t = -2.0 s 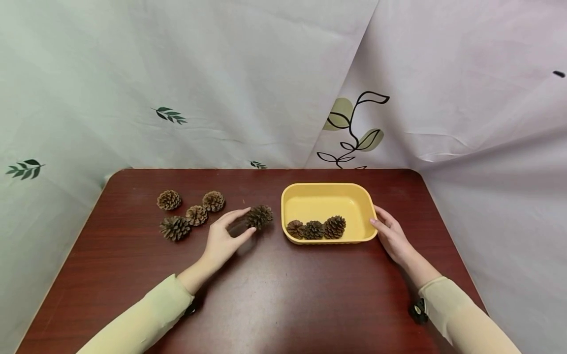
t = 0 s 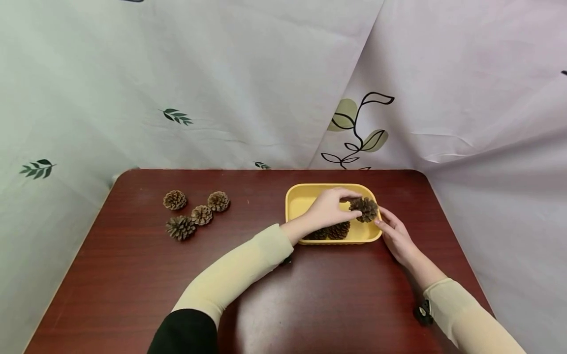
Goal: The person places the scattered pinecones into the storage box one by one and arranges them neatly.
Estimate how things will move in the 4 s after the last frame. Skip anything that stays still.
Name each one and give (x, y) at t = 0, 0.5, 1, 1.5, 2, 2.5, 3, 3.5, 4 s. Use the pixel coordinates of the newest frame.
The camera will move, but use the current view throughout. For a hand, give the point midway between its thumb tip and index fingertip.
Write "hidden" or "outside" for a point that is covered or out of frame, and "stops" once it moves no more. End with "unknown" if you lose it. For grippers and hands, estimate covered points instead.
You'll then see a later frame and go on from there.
large dark pinecone: (364, 209) (364, 213) (363, 220) (361, 223) stops
left hand: (358, 205) (360, 211) (362, 219) (364, 224) (360, 226) (358, 221) (339, 207) (306, 199) (260, 194)

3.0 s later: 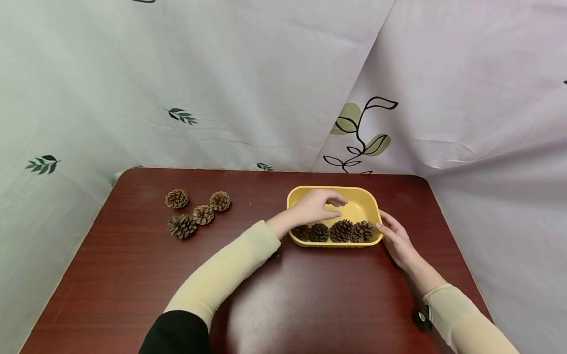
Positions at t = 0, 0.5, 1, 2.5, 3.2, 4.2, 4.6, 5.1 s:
round brown pinecone: (220, 202) (220, 202) (220, 202) (220, 200) (223, 194) (258, 185) (274, 183) (295, 186)
left hand: (341, 210) (307, 201) (262, 194) (212, 200) (214, 192) (251, 182) (268, 180) (290, 183)

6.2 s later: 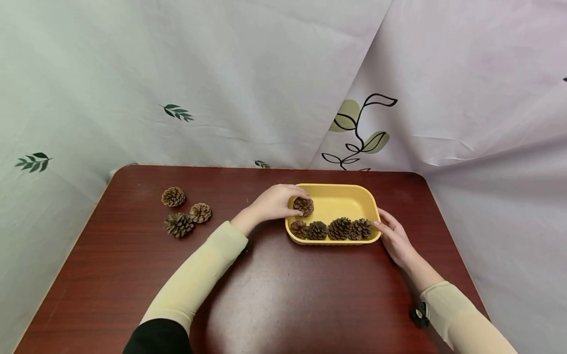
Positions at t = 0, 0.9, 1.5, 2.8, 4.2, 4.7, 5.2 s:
left hand: (301, 207) (298, 213) (298, 213) (250, 200) (194, 212) stops

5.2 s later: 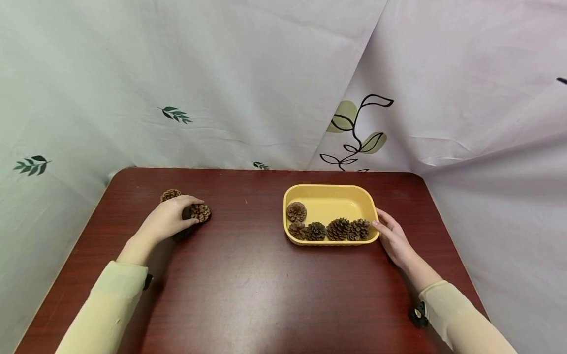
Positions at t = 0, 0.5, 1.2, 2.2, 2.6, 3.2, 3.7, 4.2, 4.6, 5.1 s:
small light brown pinecone: (200, 211) (211, 207) (244, 199) (294, 195) (309, 194) (316, 201) (316, 207) stops
left hand: (190, 212) (202, 207) (237, 199) (291, 194) (305, 193) (315, 201) (315, 208) stops

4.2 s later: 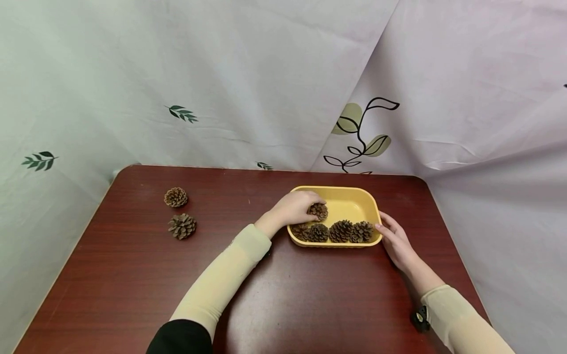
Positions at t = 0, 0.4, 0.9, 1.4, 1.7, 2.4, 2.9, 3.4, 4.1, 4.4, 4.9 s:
left hand: (317, 212) (317, 212) (316, 211) (306, 205) (294, 202) (256, 200) (229, 209) (207, 215) (187, 223) (178, 225) (169, 227)

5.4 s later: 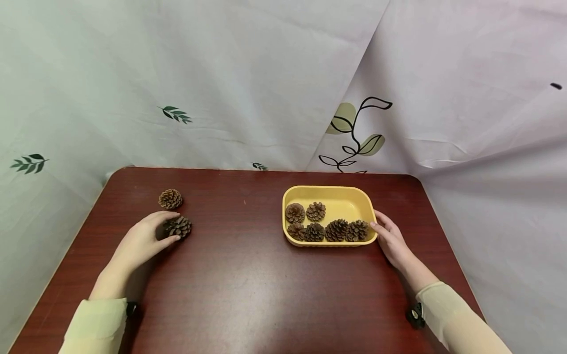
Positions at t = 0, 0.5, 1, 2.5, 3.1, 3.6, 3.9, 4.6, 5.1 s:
dark open-scaled pinecone: (178, 227) (178, 226) (185, 224) (248, 205) (271, 196) (295, 196) (309, 195) (329, 197) (337, 199)
left hand: (168, 228) (169, 228) (175, 224) (243, 208) (268, 196) (293, 196) (308, 195) (329, 198) (338, 200)

